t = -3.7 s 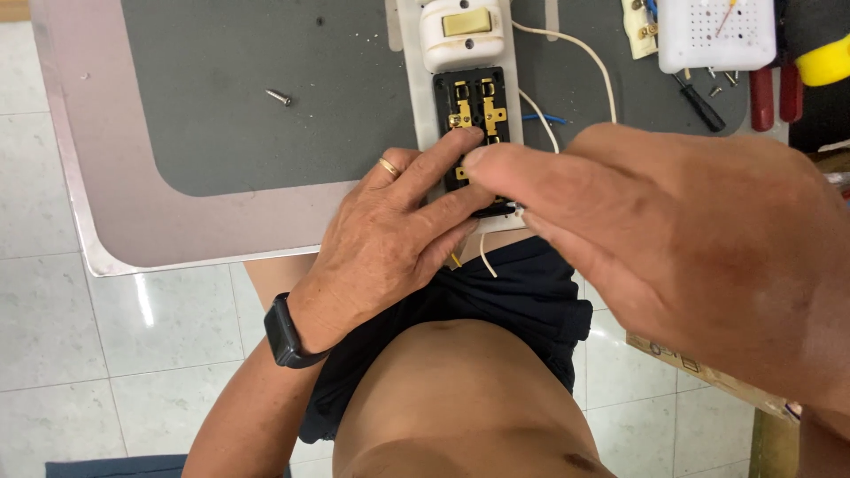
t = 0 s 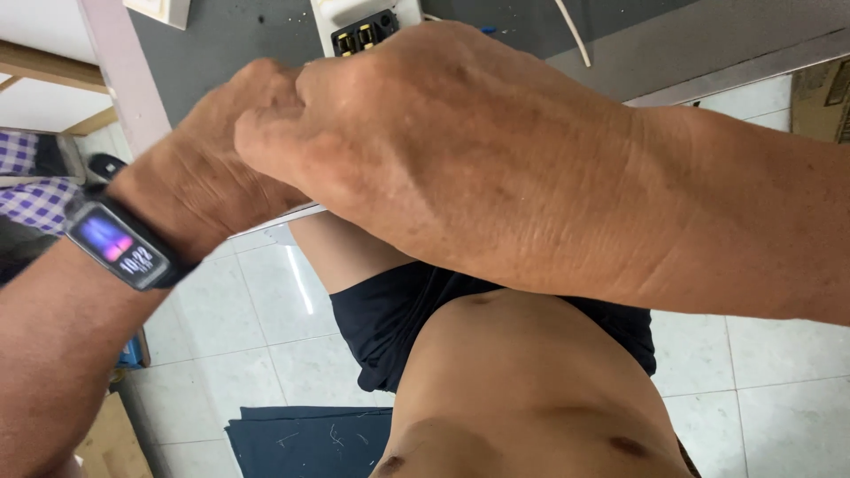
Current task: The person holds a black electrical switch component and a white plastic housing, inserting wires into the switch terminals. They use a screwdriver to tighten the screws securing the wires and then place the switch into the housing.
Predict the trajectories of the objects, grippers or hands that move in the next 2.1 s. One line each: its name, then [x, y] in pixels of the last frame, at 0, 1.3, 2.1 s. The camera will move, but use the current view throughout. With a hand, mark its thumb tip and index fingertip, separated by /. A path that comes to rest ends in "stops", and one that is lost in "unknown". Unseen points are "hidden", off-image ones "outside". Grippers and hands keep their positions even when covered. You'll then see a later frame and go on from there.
black socket base with brass contacts: [368, 40] [350, 82] [355, 111]
left hand: [378, 181]/[364, 122] [385, 164]/[360, 111] [400, 167]/[370, 115]

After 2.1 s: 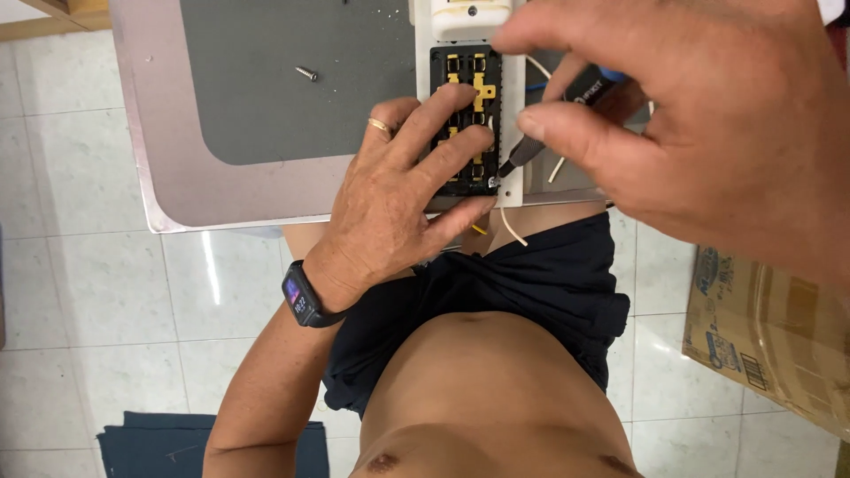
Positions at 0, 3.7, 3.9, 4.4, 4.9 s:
black socket base with brass contacts: [466, 126] [491, 73] [493, 79] [508, 105] [494, 75]
left hand: [494, 192]/[485, 136] [512, 160]/[519, 103] [513, 156]/[519, 101] [507, 159]/[522, 117] [505, 153]/[515, 109]
right hand: [513, 147]/[517, 111] [567, 87]/[568, 68] [576, 91]/[590, 93] [617, 96]/[530, 67] [587, 119]/[525, 112]

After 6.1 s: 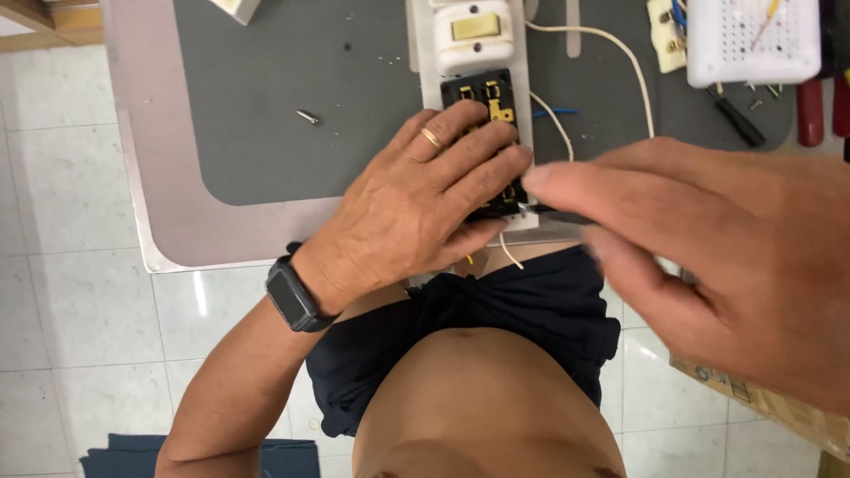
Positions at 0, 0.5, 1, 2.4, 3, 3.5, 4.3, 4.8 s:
precision screwdriver with blue cap: [593, 213] [594, 198] [603, 78] [624, 94] stops
black socket base with brass contacts: [483, 143] [496, 141] [490, 141] [484, 140] [498, 131] [492, 141] [478, 133] [478, 131]
silver screw: [522, 208] hidden hidden [545, 199] [524, 238] [529, 237] [529, 231] [529, 228]
left hand: [505, 210]/[524, 150] [539, 208]/[532, 201] [474, 242]/[537, 162] [482, 217]/[515, 91] [509, 211]/[504, 80] [478, 210]/[518, 95] [468, 220]/[482, 87] [469, 209]/[480, 86]
right hand: [592, 204]/[566, 149] [719, 179]/[689, 160] [637, 144]/[627, 129] [555, 190]/[547, 183] [530, 220]/[543, 218] [549, 214]/[554, 221] [535, 217]/[537, 214] [539, 209]/[538, 214]

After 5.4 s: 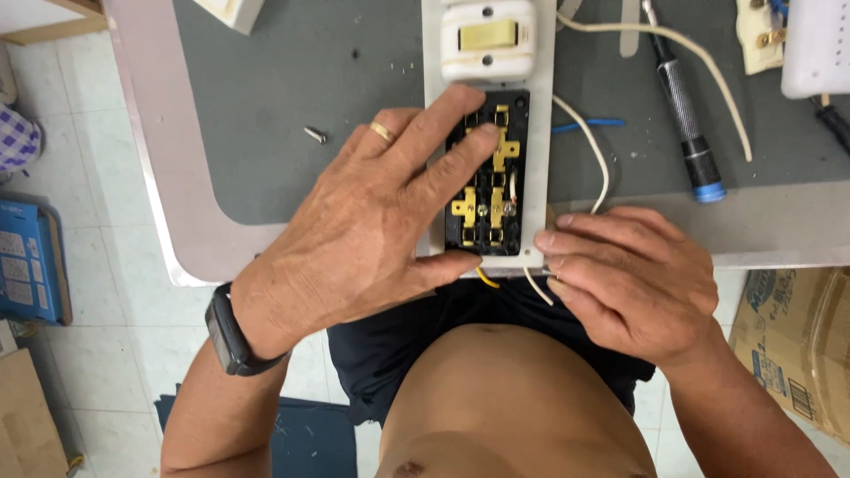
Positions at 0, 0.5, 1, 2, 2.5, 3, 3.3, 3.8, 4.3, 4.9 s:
silver screw: [546, 272] [547, 270] [529, 280] [523, 279] [550, 273] [577, 221] [578, 215] [557, 211] stops
left hand: [475, 268]/[490, 129] [474, 265]/[490, 130] [475, 252]/[486, 126] [486, 257]/[464, 197] [489, 256]/[467, 195] [493, 255]/[461, 191] [490, 252]/[470, 197] [494, 269]/[479, 209] [489, 273]/[480, 225] [487, 270]/[478, 221]
right hand: [552, 265]/[552, 263] [557, 263]/[555, 260] [548, 294]/[548, 281] [540, 282]/[540, 266] [559, 266]/[556, 252] [587, 220]/[587, 209] [569, 227]/[576, 213] [555, 221]/[551, 212] [559, 216]/[552, 212] [562, 221]/[557, 212]

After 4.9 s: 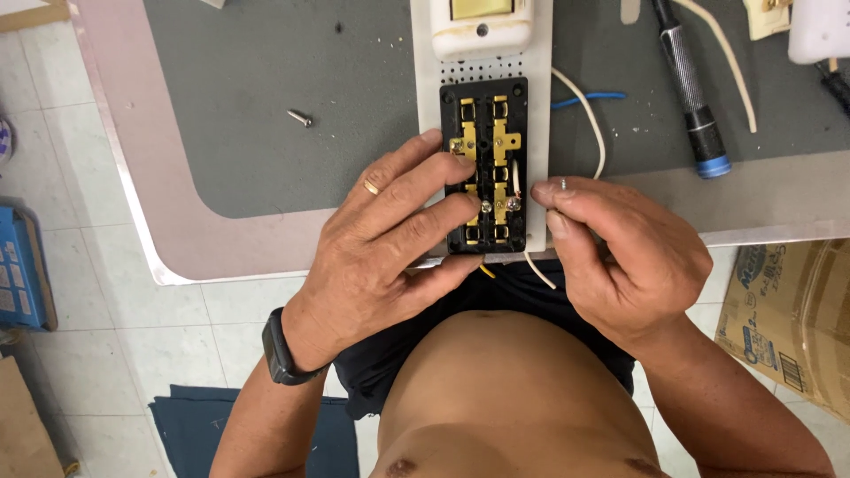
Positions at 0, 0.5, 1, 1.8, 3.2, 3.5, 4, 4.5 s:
precision screwdriver with blue cap: [687, 80] [687, 80] [687, 80] [687, 80] [705, 296] [639, 293] [619, 302] [597, 286]
black socket base with brass contacts: [485, 166] [482, 169] [483, 172] [479, 174] [470, 185] stops
silver screw: [562, 186] [577, 218] [545, 240] [506, 252] [498, 262] [498, 262] [508, 257] [498, 263]
left hand: [485, 254]/[474, 203] [479, 256]/[468, 205] [479, 260]/[463, 203] [469, 255]/[463, 210] [462, 266]/[453, 219] stops
right hand: [562, 200]/[556, 191] [581, 211]/[576, 196] [559, 247]/[564, 227] [514, 248]/[521, 229] [752, 352]/[739, 308] [682, 320]/[667, 312] [636, 351]/[671, 368] [529, 321]/[555, 272]

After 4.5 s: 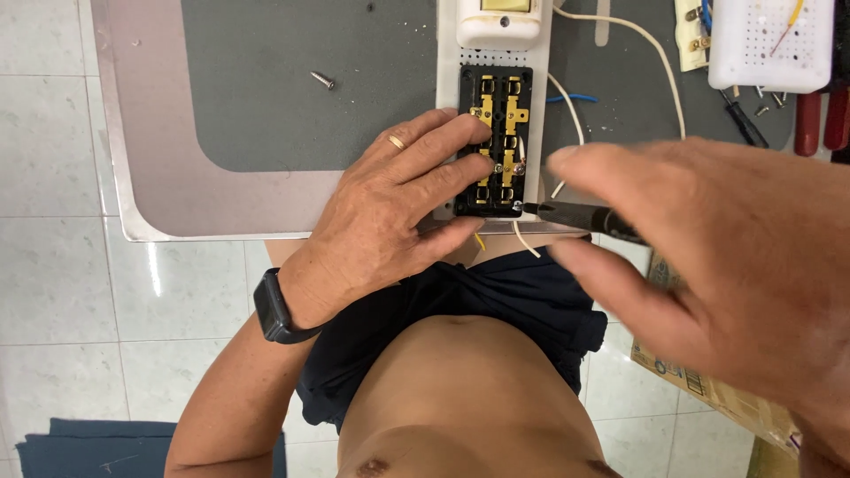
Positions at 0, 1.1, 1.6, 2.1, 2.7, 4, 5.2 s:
precision screwdriver with blue cap: [604, 220] [603, 218] [602, 205] [553, 221] [579, 210] [658, 114] [764, 75]
left hand: [482, 214]/[487, 161] [481, 213]/[487, 161] [476, 211]/[485, 161] [475, 224]/[483, 161] [470, 226]/[476, 166] [333, 39]/[360, 46] [441, 48]/[508, 11]
right hand: [559, 238]/[577, 201] [592, 225]/[580, 204] [562, 212]/[584, 200] [568, 242]/[555, 201] [578, 228]/[574, 159] [715, 163]/[655, 187] [807, 94]/[808, 80]

